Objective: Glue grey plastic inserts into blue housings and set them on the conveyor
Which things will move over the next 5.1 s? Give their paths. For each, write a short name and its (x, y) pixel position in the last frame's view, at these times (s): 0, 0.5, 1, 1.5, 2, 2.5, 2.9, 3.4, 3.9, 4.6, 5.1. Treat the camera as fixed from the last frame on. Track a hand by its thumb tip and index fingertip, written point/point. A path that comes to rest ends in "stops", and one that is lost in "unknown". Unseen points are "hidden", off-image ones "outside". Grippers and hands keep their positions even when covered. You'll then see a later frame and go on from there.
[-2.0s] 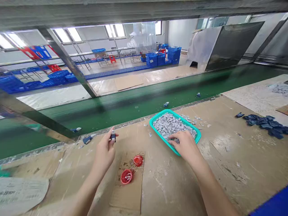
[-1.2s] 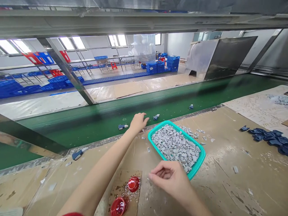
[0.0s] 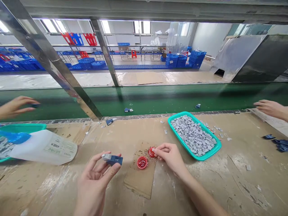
blue housing with grey tip: (112, 159) (141, 159) (155, 159) (170, 119) (163, 98) (118, 102) stops
blue housing with grey tip: (198, 106) (198, 106) (198, 106) (198, 106) (198, 106) (177, 98) (154, 109) (114, 168) (125, 166) (144, 162) (151, 165)
small grey plastic insert: (153, 150) (155, 154) (155, 162) (154, 126) hidden hidden hidden hidden hidden hidden hidden
small grey plastic insert: hidden hidden hidden hidden hidden hidden (165, 141) (153, 149) (154, 151) (151, 161) (155, 166)
left hand: (119, 162)/(111, 153) (146, 163)/(142, 156) (154, 167)/(150, 156) (155, 130)/(156, 123) (157, 106)/(155, 104) (171, 104)/(169, 102) (144, 116)/(144, 111) (119, 171)/(113, 166) (130, 170)/(123, 168) (149, 165)/(141, 162) (154, 170)/(149, 166)
right hand: (153, 148)/(155, 152) (157, 153)/(158, 156) (156, 162)/(159, 162) (189, 133)/(186, 133) (187, 136)/(185, 136) (188, 131)/(182, 125) (167, 143)/(165, 143) (153, 149)/(156, 152) (152, 151)/(156, 154) (154, 162)/(156, 163) (155, 167)/(157, 163)

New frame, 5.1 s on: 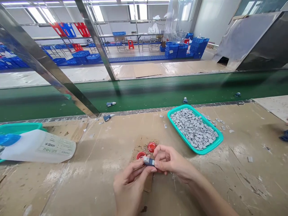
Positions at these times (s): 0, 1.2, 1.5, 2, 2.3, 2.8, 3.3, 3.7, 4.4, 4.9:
blue housing with grey tip: (149, 161) (140, 101) (133, 103) stops
blue housing with grey tip: (185, 100) (185, 100) (185, 100) (163, 97) (128, 134) (96, 183) (125, 169) (136, 167) (144, 162) (139, 109)
small grey plastic insert: hidden hidden hidden (170, 131) (156, 145) (151, 146) (154, 149) (147, 163) (148, 164) (131, 113)
left hand: (152, 167)/(147, 164) (143, 101)/(144, 96) (158, 98)/(156, 95) (156, 102)/(155, 102) (124, 129)/(124, 122) (101, 182)/(97, 174) (133, 167)/(126, 157) (143, 167)/(135, 160) (151, 169)/(145, 154) (133, 114)/(134, 108)
right hand: (153, 164)/(155, 159) (186, 126)/(186, 124) (186, 123)/(185, 123) (172, 133)/(169, 131) (156, 145)/(158, 146) (152, 147)/(154, 149) (154, 149)/(156, 151) (149, 165)/(152, 165) (148, 165)/(154, 163) (190, 132)/(190, 127)

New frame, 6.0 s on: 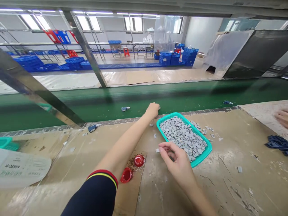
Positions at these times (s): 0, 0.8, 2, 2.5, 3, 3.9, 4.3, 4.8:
blue housing with grey tip: (159, 108) (76, 171) (112, 192) (121, 191) (118, 129) (93, 123) stops
white glue bottle with blue nozzle: (22, 168) (22, 168) (22, 168) (22, 168) (22, 168) (64, 153) (79, 147) (100, 138)
small grey plastic insert: (158, 150) (137, 161) (126, 186) (129, 191) hidden hidden hidden hidden
left hand: (161, 110)/(159, 107) (100, 162)/(100, 149) (123, 192)/(113, 188) (129, 196)/(121, 189) (120, 130)/(123, 125) unknown
right hand: (161, 149)/(159, 148) (135, 161)/(139, 163) (128, 188)/(132, 188) (129, 193)/(141, 188) (166, 148)/(168, 146) (181, 147)/(181, 146) (177, 146)/(177, 143) (180, 147)/(183, 142)

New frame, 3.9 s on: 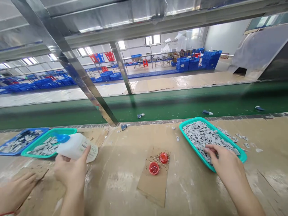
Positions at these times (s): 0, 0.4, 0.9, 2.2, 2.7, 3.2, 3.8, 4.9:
blue housing with grey tip: (207, 112) (207, 112) (207, 112) (207, 112) (207, 112) (207, 112) (158, 117) (143, 158)
white glue bottle with blue nozzle: (108, 140) (118, 138) (132, 132) (129, 135) (112, 137) (92, 138) stops
small grey plastic insert: hidden hidden hidden hidden hidden (177, 146) (166, 156) (165, 160)
right hand: (207, 149)/(206, 149) (202, 148)/(203, 145) (206, 150)/(209, 146) (214, 148)/(210, 147) (201, 147)/(199, 146) (180, 146)/(177, 145) (166, 154)/(167, 157) (166, 160)/(166, 162)

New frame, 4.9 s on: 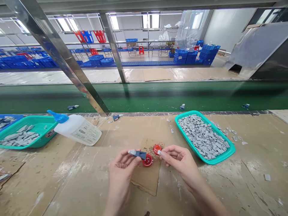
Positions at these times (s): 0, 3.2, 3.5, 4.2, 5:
blue housing with grey tip: (138, 154) (108, 110) stops
blue housing with grey tip: (182, 107) (182, 107) (168, 119) (102, 175) (132, 168)
small grey plastic insert: hidden hidden (175, 136) (162, 147) (161, 148)
right hand: (161, 153)/(161, 154) (191, 128)/(187, 130) (178, 139)/(175, 137) (162, 147)/(162, 149) (162, 148)/(164, 150)

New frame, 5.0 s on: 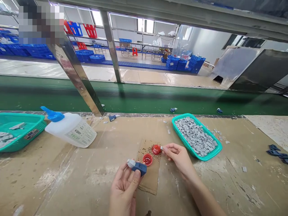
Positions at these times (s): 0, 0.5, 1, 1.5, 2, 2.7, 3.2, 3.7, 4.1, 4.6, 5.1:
blue housing with grey tip: (137, 167) (155, 167) (162, 166) (177, 148) (179, 117) (134, 98) (130, 99) (126, 98) stops
blue housing with grey tip: (173, 110) (173, 110) (173, 110) (173, 110) (173, 110) (173, 110) (173, 110) (140, 105) (129, 140) (138, 149) (150, 152)
small grey plastic insert: (162, 148) (162, 165) (162, 169) (168, 153) (163, 129) hidden hidden hidden hidden hidden hidden
small grey plastic insert: hidden hidden hidden hidden hidden hidden hidden (171, 139) (162, 145) (160, 147) (158, 150)
left hand: (141, 171)/(132, 161) (156, 173)/(148, 164) (160, 172)/(154, 162) (165, 155)/(161, 148) (165, 132)/(164, 124) (133, 108)/(134, 100) (135, 107)/(134, 106) (142, 106)/(143, 104) (129, 141)/(129, 138) (143, 150)/(139, 144) (156, 153)/(151, 143)
right hand: (163, 148)/(163, 150) (164, 163)/(165, 167) (162, 166)/(163, 167) (170, 153)/(169, 156) (167, 128)/(164, 135) (175, 125)/(176, 125) (179, 124)/(177, 125) (175, 141)/(170, 139) (162, 145)/(162, 148) (162, 145)/(162, 149) (159, 148)/(160, 152)

